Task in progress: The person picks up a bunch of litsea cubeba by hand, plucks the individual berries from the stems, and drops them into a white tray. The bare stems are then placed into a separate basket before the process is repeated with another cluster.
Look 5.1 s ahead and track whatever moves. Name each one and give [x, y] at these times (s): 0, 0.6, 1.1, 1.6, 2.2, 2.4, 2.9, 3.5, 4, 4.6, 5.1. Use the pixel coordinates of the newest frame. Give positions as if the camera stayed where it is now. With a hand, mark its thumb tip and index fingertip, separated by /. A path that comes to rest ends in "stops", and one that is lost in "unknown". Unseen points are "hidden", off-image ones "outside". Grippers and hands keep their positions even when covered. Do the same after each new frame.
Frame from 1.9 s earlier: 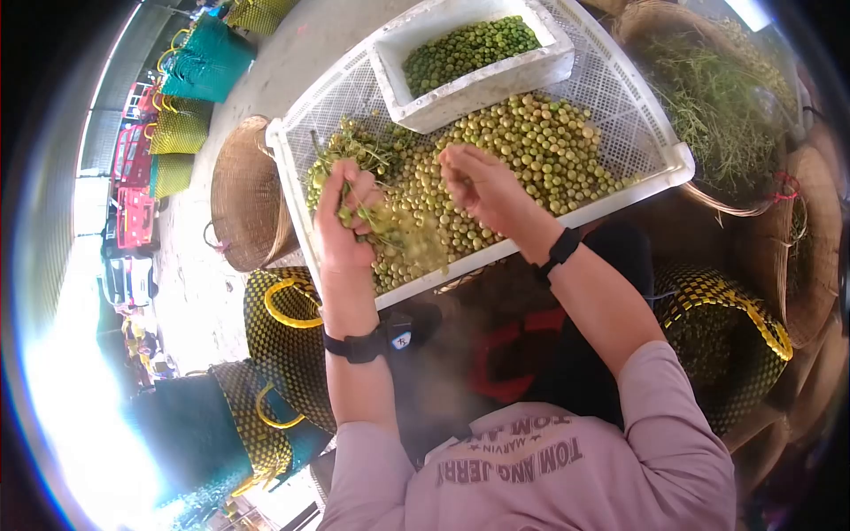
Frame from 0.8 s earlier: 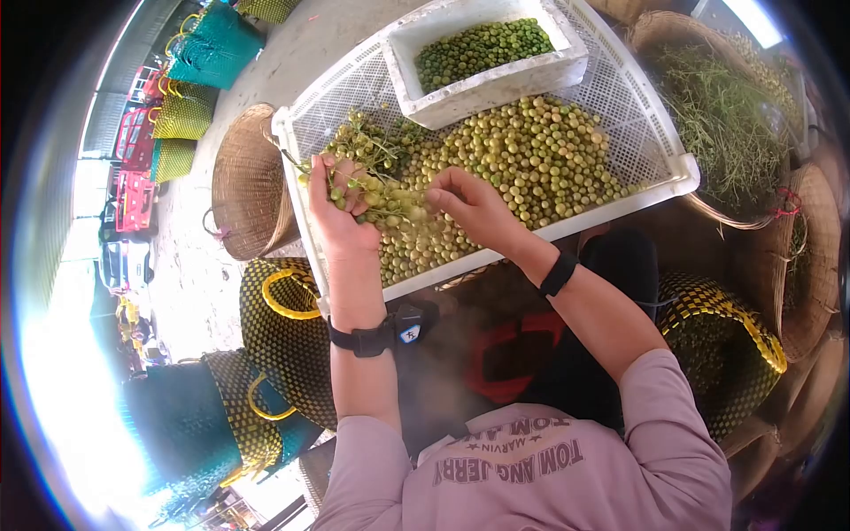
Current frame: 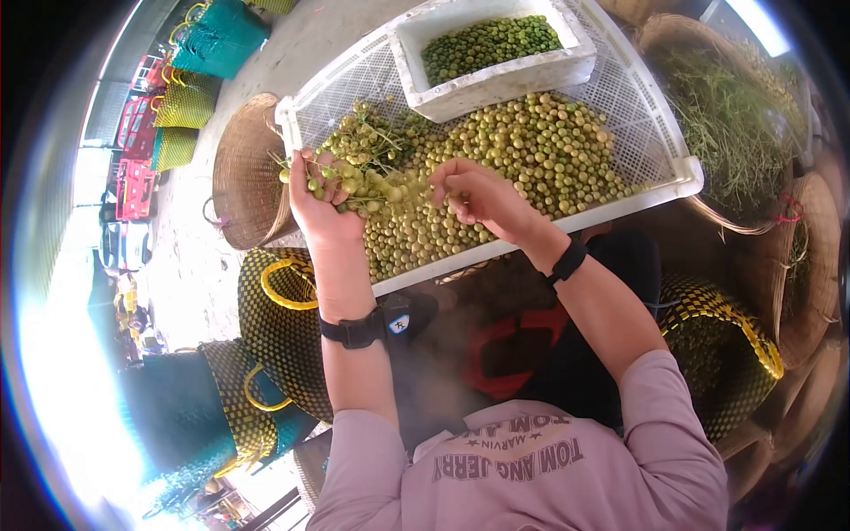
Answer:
green berry cluster on stems: [356, 185] [368, 183] [353, 184] [366, 180] [353, 171] [358, 172] [371, 164] [362, 160] [389, 158] stops
left hand: [293, 158]/[309, 155] [310, 151]/[322, 155] [287, 162]/[300, 163] [295, 161]/[312, 165] [286, 161]/[300, 159] [289, 161]/[303, 157] [293, 159]/[311, 160] [289, 165]/[310, 164] [314, 154]/[335, 153] [317, 155]/[338, 152] [310, 160]/[327, 160]
right hand: [447, 175]/[438, 185] [433, 177]/[432, 185] [460, 166]/[450, 182] [440, 180]/[440, 196] [453, 174]/[449, 188] [456, 170]/[449, 181] [450, 170]/[440, 169] [467, 163]/[457, 170] [455, 167]/[449, 175] [443, 168]/[435, 179] [457, 158]/[445, 160]

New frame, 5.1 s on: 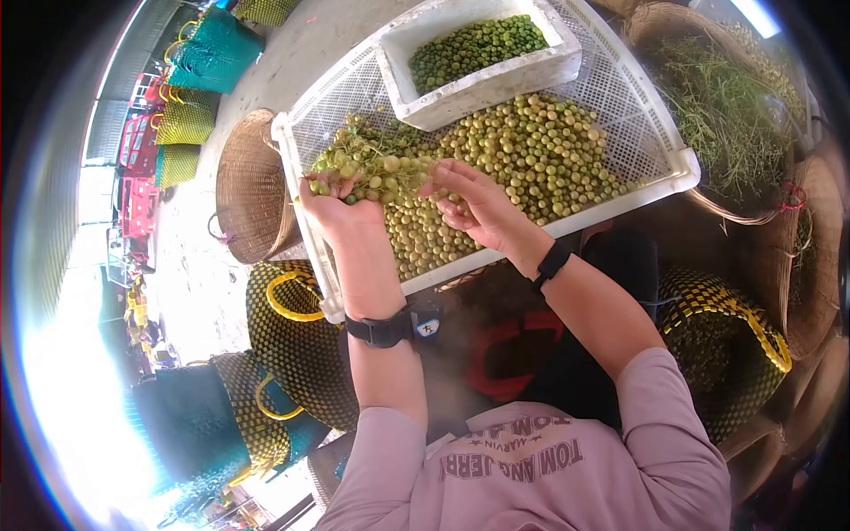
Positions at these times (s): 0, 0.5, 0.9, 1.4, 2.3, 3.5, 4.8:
green berry cluster on stems: [371, 175] [373, 179] [350, 189] [367, 200] [378, 194] [367, 194] [362, 201]
left hand: [300, 181]/[316, 181] [307, 177]/[321, 177] [297, 191]/[313, 188] [319, 177]/[339, 182] [326, 164]/[342, 169] [308, 182]/[320, 178] [296, 169]/[310, 176]
right hand: [441, 170]/[430, 173] [445, 165]/[438, 167] [477, 142]/[484, 120] [413, 222]/[414, 202] [418, 209]/[415, 207] [422, 213]/[430, 203] [428, 206]/[426, 209]

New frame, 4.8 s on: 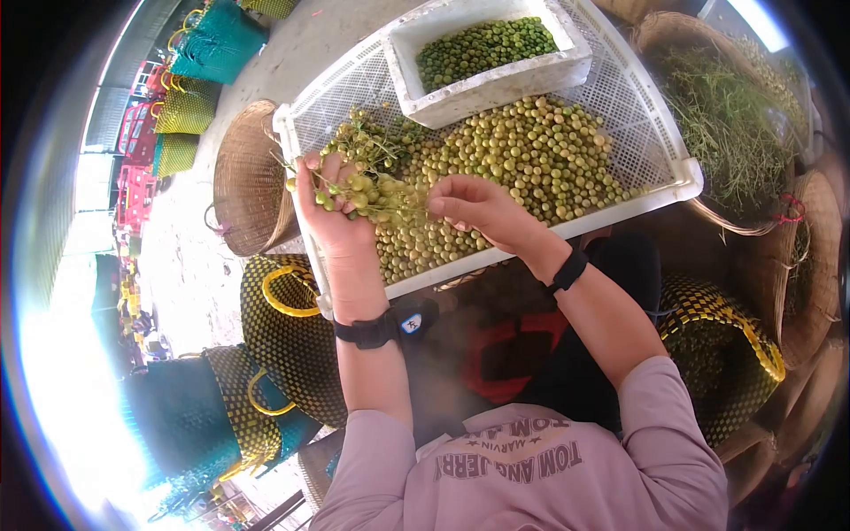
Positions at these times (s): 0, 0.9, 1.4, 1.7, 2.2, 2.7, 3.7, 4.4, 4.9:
green berry cluster on stems: [368, 196] [369, 198] [373, 195] [357, 186] [387, 187] [368, 187] [364, 184] [353, 194] [311, 206]
left hand: [302, 161]/[316, 168] [311, 158]/[323, 167] [316, 160]/[329, 168] [305, 164]/[316, 166] [326, 161]/[345, 165] [304, 174]/[327, 170] [310, 180]/[327, 179] [313, 176]/[326, 180] [303, 205]/[306, 188]
right hand: [435, 204]/[432, 207] [455, 173]/[444, 182] [446, 180]/[434, 194] [462, 166]/[449, 178] [445, 184]/[424, 190] [445, 184]/[430, 191] [443, 186]/[438, 193] [474, 145]/[474, 138] [499, 162]/[490, 144]

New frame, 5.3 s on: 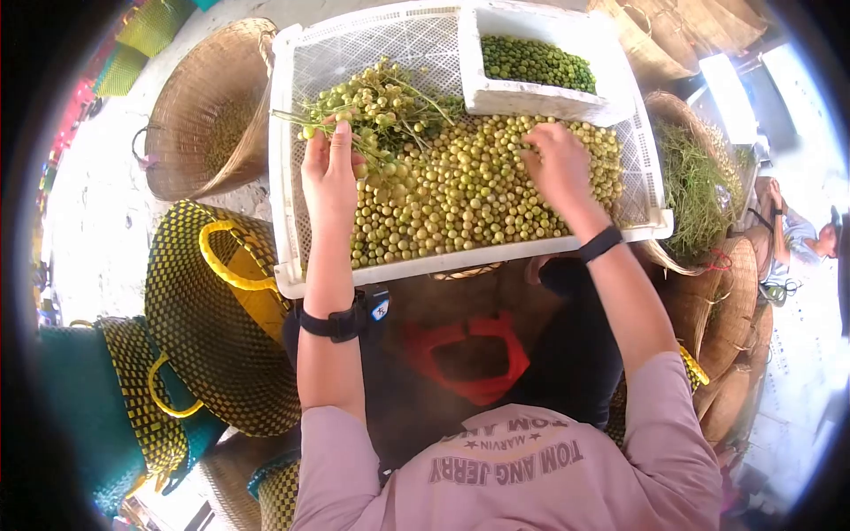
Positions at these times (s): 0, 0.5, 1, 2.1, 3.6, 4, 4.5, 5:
green berry cluster on stems: [356, 143] [350, 162] [422, 149] [414, 136] [421, 137] [387, 150] stops
left hand: [342, 122]/[340, 117] [326, 129]/[327, 123] [421, 146]/[402, 122] [414, 133]/[415, 116] [415, 138]/[421, 126] [380, 125]/[400, 125] [379, 126]/[402, 127] [405, 138]/[413, 145]
right hand: [527, 154]/[528, 143] [404, 187]/[407, 186] [428, 182]/[437, 149] [429, 126]/[419, 128] [430, 145]/[427, 153] [451, 155]/[434, 159] [406, 177]/[412, 174] [434, 142]/[430, 154]

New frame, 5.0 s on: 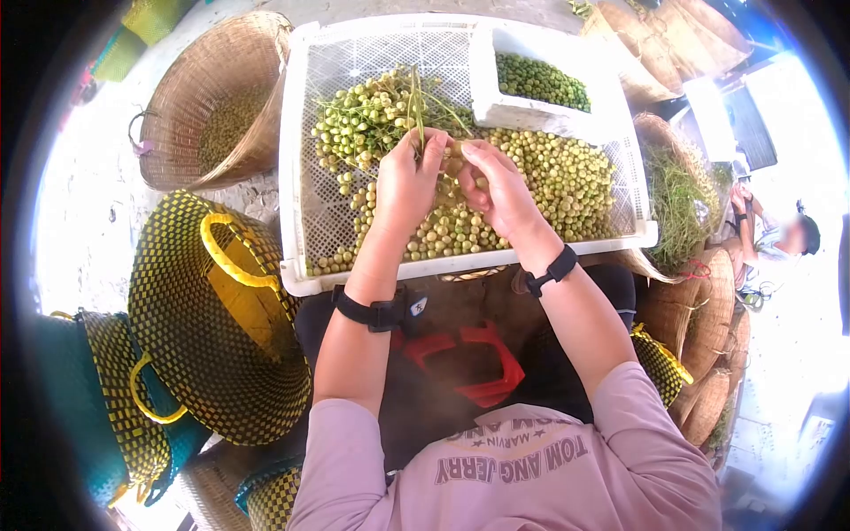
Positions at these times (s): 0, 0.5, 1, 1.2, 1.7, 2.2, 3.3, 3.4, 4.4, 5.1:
green berry cluster on stems: [425, 149] [415, 143] [408, 148] [416, 146] [439, 172] [434, 184] [426, 175] [417, 170] [428, 158] [436, 155]
left hand: [439, 139]/[443, 147] [438, 139]/[445, 134] [428, 132]/[441, 129] [432, 137]/[450, 134] [454, 164]/[456, 172] [446, 152]/[456, 162] [442, 145]/[455, 155] [429, 138]/[445, 147] [422, 136]/[428, 139] [446, 152]/[448, 149]
right hand: [468, 145]/[462, 156] [510, 147]/[491, 156] [511, 145]/[493, 161] [492, 152]/[474, 167] [495, 150]/[488, 152] [488, 156]/[462, 169] [472, 169]/[461, 175] [488, 165]/[474, 172] [504, 159]/[487, 166] [475, 177]/[473, 170]

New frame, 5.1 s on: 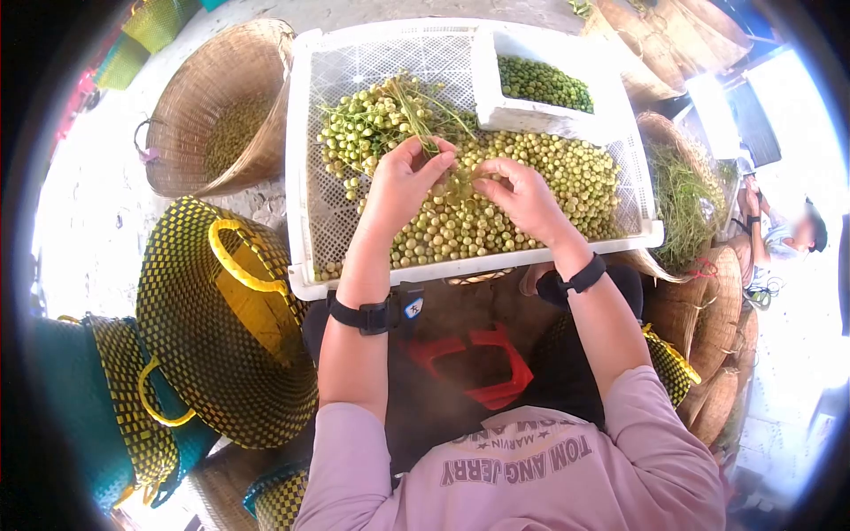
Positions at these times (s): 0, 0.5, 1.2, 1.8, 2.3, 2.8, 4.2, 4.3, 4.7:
green berry cluster on stems: [440, 159] [448, 161] [423, 142] [432, 143] [428, 137] [430, 139] [442, 146] stops
left hand: [450, 157]/[451, 153] [444, 148]/[450, 143] [397, 133]/[402, 128] [409, 138]/[416, 135] [396, 139]/[405, 136] [400, 139]/[409, 136] [412, 144]/[421, 139] stops
right hand: [479, 180]/[477, 173] [477, 170]/[468, 168] [490, 178]/[477, 188] [485, 154]/[476, 154] [469, 156]/[457, 161] [485, 156]/[470, 154] [478, 156]/[466, 156] [473, 153]/[465, 154] [486, 151]/[472, 155]

